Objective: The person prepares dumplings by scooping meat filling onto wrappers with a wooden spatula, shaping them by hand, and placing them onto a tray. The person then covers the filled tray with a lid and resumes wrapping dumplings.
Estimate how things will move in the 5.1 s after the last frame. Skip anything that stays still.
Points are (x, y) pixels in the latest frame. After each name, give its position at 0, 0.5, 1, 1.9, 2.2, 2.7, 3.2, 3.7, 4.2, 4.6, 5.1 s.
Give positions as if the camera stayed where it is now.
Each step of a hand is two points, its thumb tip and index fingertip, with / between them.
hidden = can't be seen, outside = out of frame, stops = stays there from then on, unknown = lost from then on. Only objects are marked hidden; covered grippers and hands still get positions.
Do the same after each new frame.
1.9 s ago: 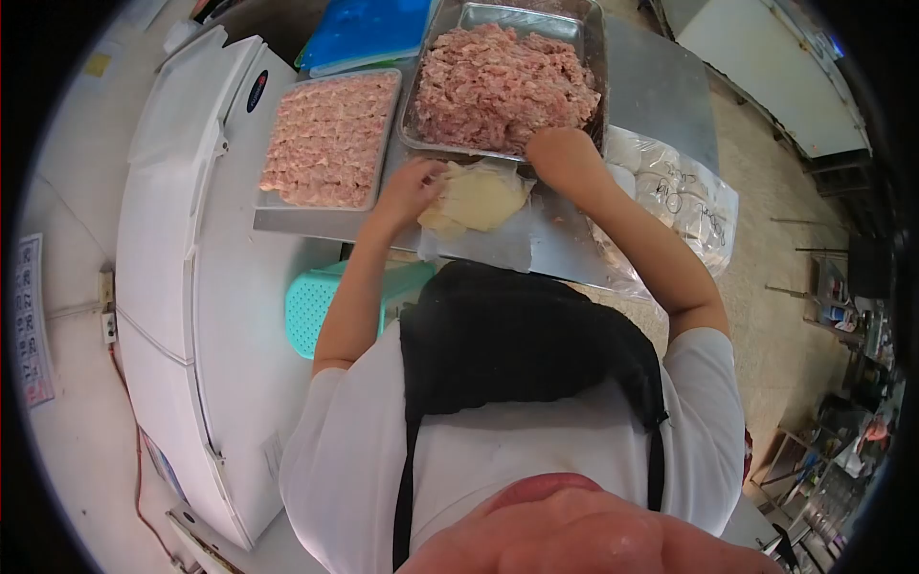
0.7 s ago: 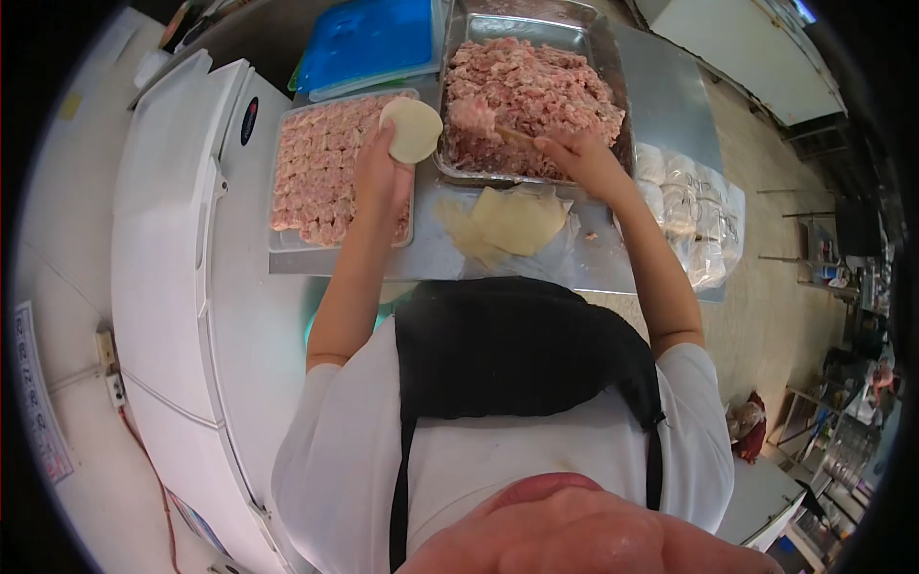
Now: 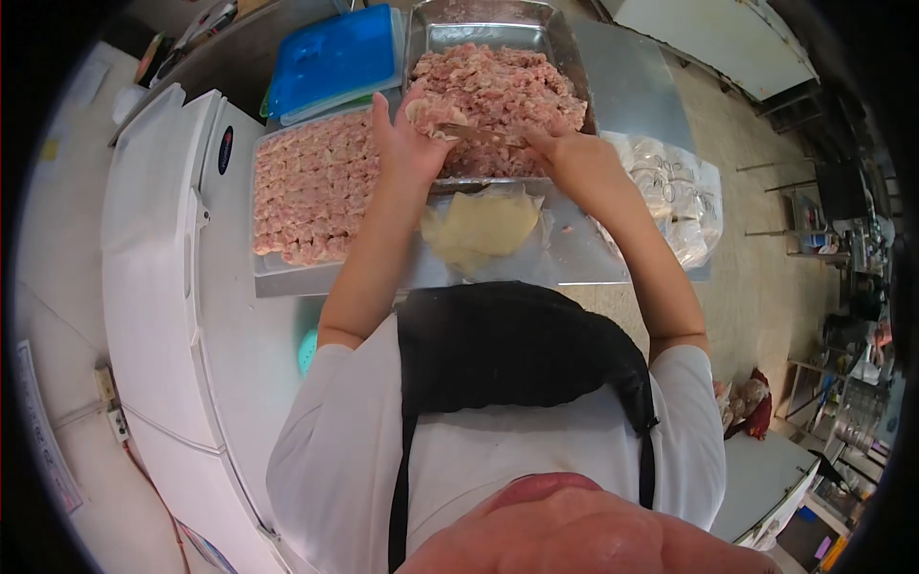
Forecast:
wooden spatula: (485, 135) (568, 121) (570, 123) (507, 171) (392, 213) (472, 208) (480, 199) (549, 168) (563, 174) (557, 173) (537, 160)
round wrapper / dumpling: (429, 115) (499, 101) (499, 127) (444, 164) (343, 212) (256, 254) (270, 247) hidden hidden hidden hidden
torn wrapper piece: hidden hidden hidden hidden hidden hidden hidden hidden hidden (444, 234) (417, 202)
left hand: (377, 92)/(430, 85) (522, 121)/(502, 80) (526, 143)/(514, 124) (479, 185)/(465, 155) (377, 229)/(361, 194) (265, 265)/(252, 240) (285, 254)/(259, 223) (494, 234)/(490, 215) (481, 206)/(474, 196) (450, 221)/(441, 213) (400, 210)/(395, 200)
right hand: (534, 157)/(531, 137) (610, 139)/(592, 150) (602, 135)/(595, 120) (556, 184)/(549, 160) (442, 228)/(441, 206) (501, 244)/(504, 231) (513, 221)/(520, 218) (575, 170)/(576, 171) (588, 179)/(591, 179) (578, 175)/(587, 174) (559, 154)/(580, 154)

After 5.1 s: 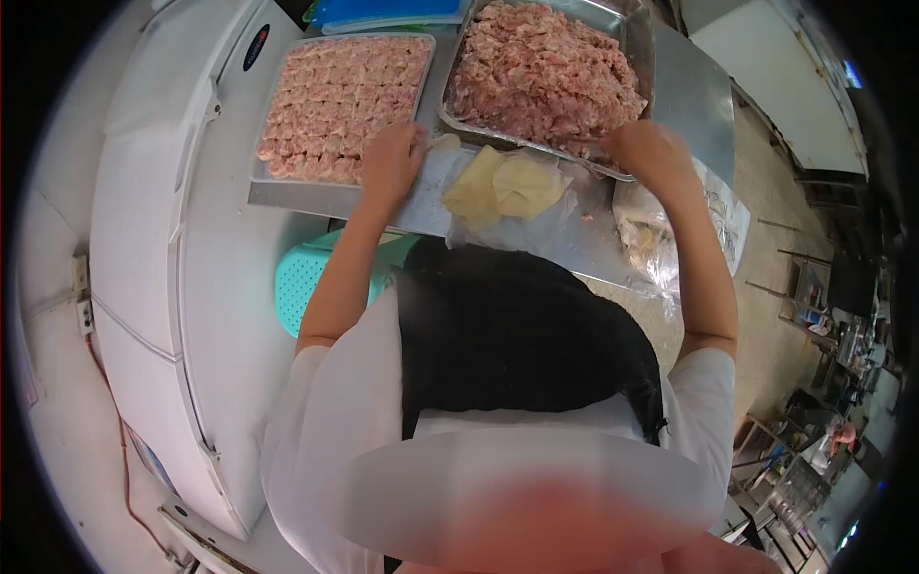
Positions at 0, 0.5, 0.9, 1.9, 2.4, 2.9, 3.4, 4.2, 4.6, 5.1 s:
wooden spatula: (584, 139) (575, 150) (608, 149) (540, 98) (534, 91) (571, 120) hidden hidden (548, 109) (591, 122)
round wrapper / dumpling: hidden (476, 177) (494, 165) (488, 143) (504, 150) (452, 128) (437, 148) (375, 98) (435, 71) (504, 85)
left hand: (423, 146)/(421, 135) (477, 178)/(479, 167) (503, 166)/(504, 165) (491, 150)/(490, 129) (478, 148)/(480, 131) (448, 130)/(466, 121) (418, 148)/(433, 136) (357, 101)/(366, 87) (428, 71)/(431, 51) (454, 50)/(510, 47)
right hand: (610, 141)/(629, 149) (590, 159)/(606, 162) (638, 155)/(652, 165) (537, 144)/(538, 129) (528, 153)/(533, 135) (603, 128)/(611, 130) (537, 145)/(540, 145) (521, 110)/(527, 111) (561, 115)/(562, 126) (608, 150)/(611, 131)

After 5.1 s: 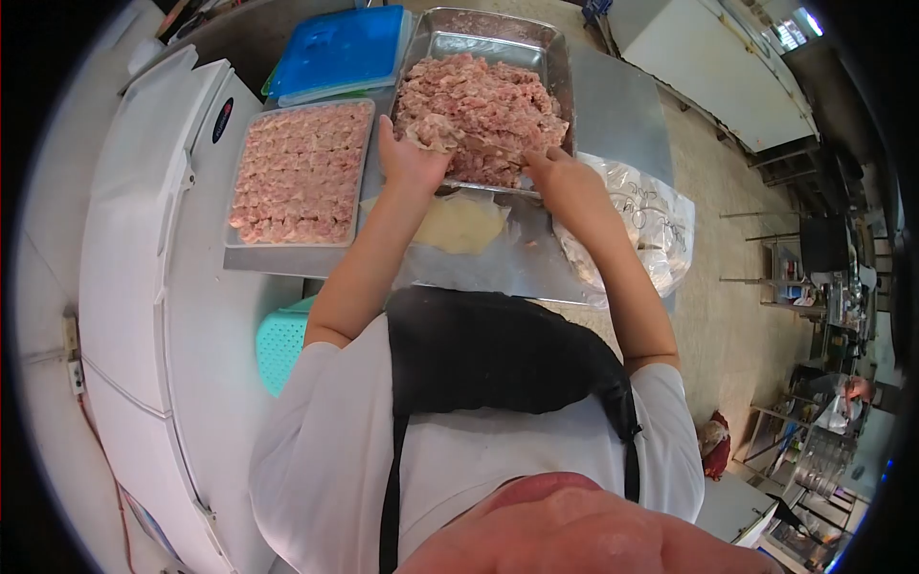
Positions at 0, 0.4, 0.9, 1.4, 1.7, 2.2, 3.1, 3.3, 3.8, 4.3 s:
wooden spatula: (505, 151) (487, 138) (499, 139) (511, 140) (506, 147) (534, 133) (447, 184) (461, 196) (482, 204) (479, 168)
round wrapper / dumpling: (429, 135) (430, 121) (360, 158) (457, 151) (472, 152) (442, 147) (223, 229) (226, 234) (234, 235) hidden
left hand: (382, 111)/(431, 99) (390, 104)/(428, 88) (390, 161)/(356, 134) (478, 165)/(470, 135) (497, 170)/(485, 140) (477, 170)/(465, 118) (226, 238)/(210, 213) (227, 238)/(212, 206) (223, 230)/(215, 195) (373, 210)/(362, 161)
right hand: (524, 172)/(526, 155) (540, 160)/(538, 143) (477, 174)/(484, 176) (570, 140)/(559, 131) (562, 155)/(553, 141) (583, 159)/(578, 152) (440, 221)/(446, 209) (457, 239)/(461, 231) (477, 243)/(479, 236) (507, 198)/(500, 175)

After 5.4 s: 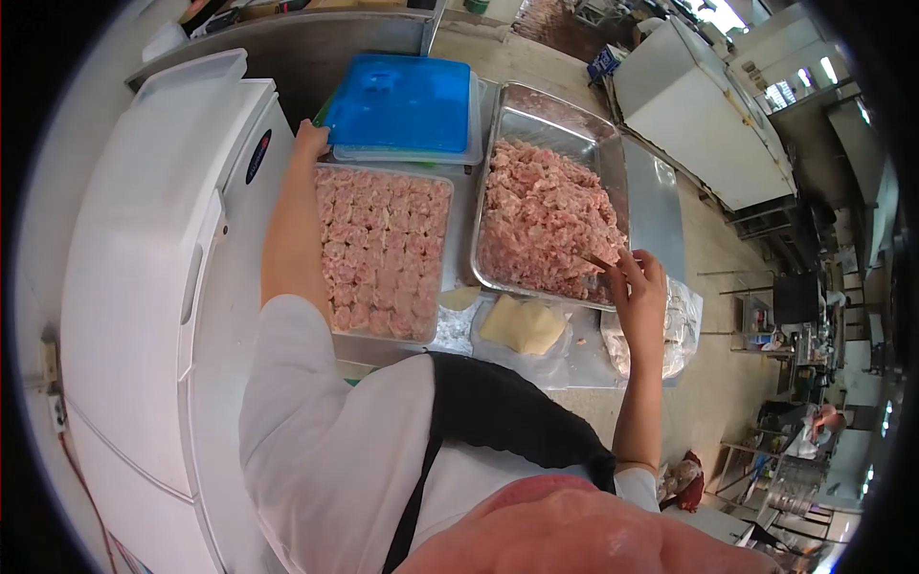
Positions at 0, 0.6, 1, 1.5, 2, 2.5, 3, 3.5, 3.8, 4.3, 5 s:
wooden spatula: (599, 264) (617, 274) stops
blue plastic lid: (401, 105) (353, 232) (353, 253) (366, 252) (370, 256) (358, 250) (358, 254) (356, 250) (349, 258) stops
empty clear plastic tray: (175, 129) (175, 129) (175, 129) (175, 129) (175, 129) (175, 129) (175, 129) (175, 129) (175, 138) (343, 172) (357, 221)
left hand: (327, 122)/(311, 121) (264, 252)/(265, 236) (270, 299)/(269, 281) (306, 150)/(306, 150) (308, 150)/(308, 141) (266, 273)/(262, 258) (261, 273)/(268, 260) (263, 267)/(263, 248) (172, 197)/(155, 172) (261, 300)/(269, 268) (152, 238)/(152, 230)
right hand: (620, 270)/(625, 251) (437, 235)/(432, 207) (396, 203)/(412, 165) (397, 207)/(413, 164) (393, 209)/(414, 165) (375, 364)/(353, 313) (381, 355)/(352, 318) (367, 360)/(347, 319) (366, 361)/(348, 318) (383, 292)/(372, 250) (380, 323)/(380, 310)

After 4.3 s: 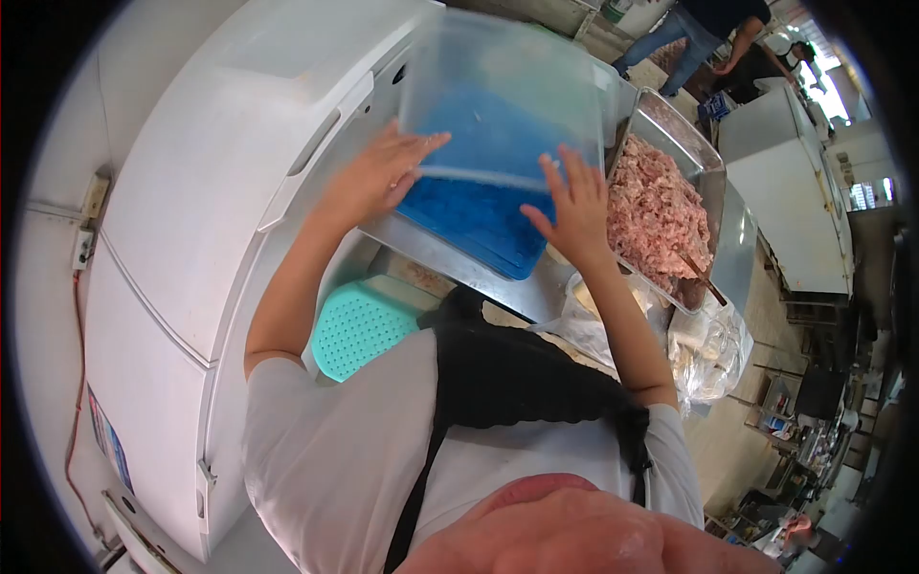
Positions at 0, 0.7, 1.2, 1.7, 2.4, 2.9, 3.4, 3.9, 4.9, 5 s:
empty clear plastic tray: (500, 103) (491, 153) (491, 152) (491, 153) (490, 151) (490, 152) (489, 151) (490, 151) (491, 168) (492, 167)
left hand: (413, 167)/(444, 137) (296, 83)/(297, 76) (342, 77)/(313, 65) (335, 60)/(331, 51) (276, 118)/(275, 92) (326, 98)/(307, 87) (330, 99)/(323, 92) (330, 64)/(322, 44) (407, 139)/(412, 119) (408, 137)/(413, 116)
right hand: (530, 206)/(542, 163) (502, 240)/(506, 229) (499, 240)/(505, 228) (501, 242)/(507, 228) (501, 241)/(505, 226) (501, 242)/(504, 225) (502, 239)/(504, 226) (502, 239)/(505, 225) (488, 262)/(501, 257) (488, 259)/(501, 254)

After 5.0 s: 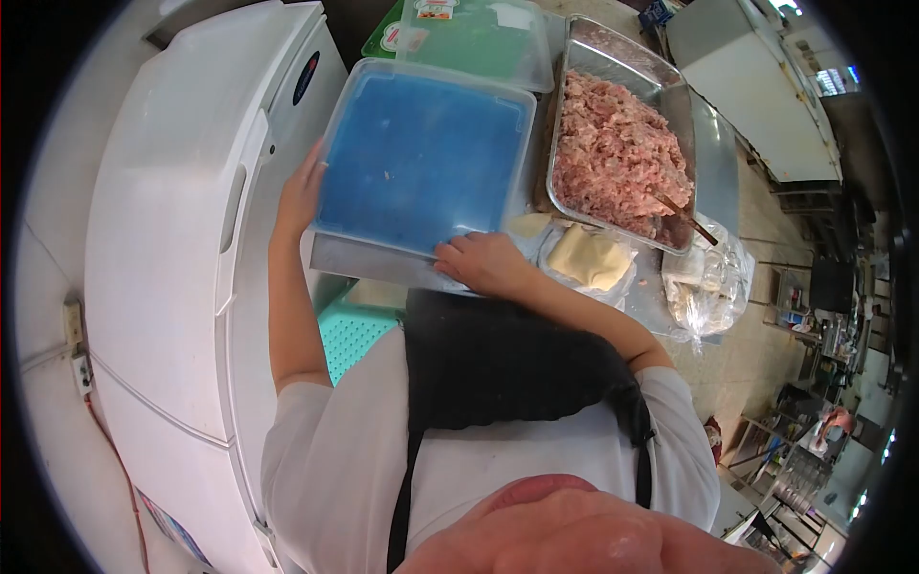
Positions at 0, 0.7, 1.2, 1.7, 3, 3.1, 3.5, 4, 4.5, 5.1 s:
empty clear plastic tray: (424, 156) (441, 158) (449, 157) stops
pile of dumpling wrappers: (590, 257) (590, 257) (590, 257) (602, 261) (599, 259) (599, 257) (599, 260) (603, 257) (609, 271) (605, 267)
left hand: (320, 164)/(319, 139) (337, 165)/(329, 141) (546, 238)/(553, 220) (617, 265)/(610, 250) (614, 280)/(626, 257) (605, 285)/(621, 264) (589, 275)/(611, 263) (619, 282)/(633, 262) (629, 270)/(624, 250) (583, 261)/(586, 243)
right hand: (442, 268)/(455, 258) (502, 274)/(506, 263) (622, 311)/(626, 300) (643, 273)/(645, 264) (631, 260)/(629, 249) (633, 260)/(630, 249) (632, 258)/(632, 252) (633, 261)/(630, 254) (653, 276)/(636, 256) (633, 268)/(633, 253)

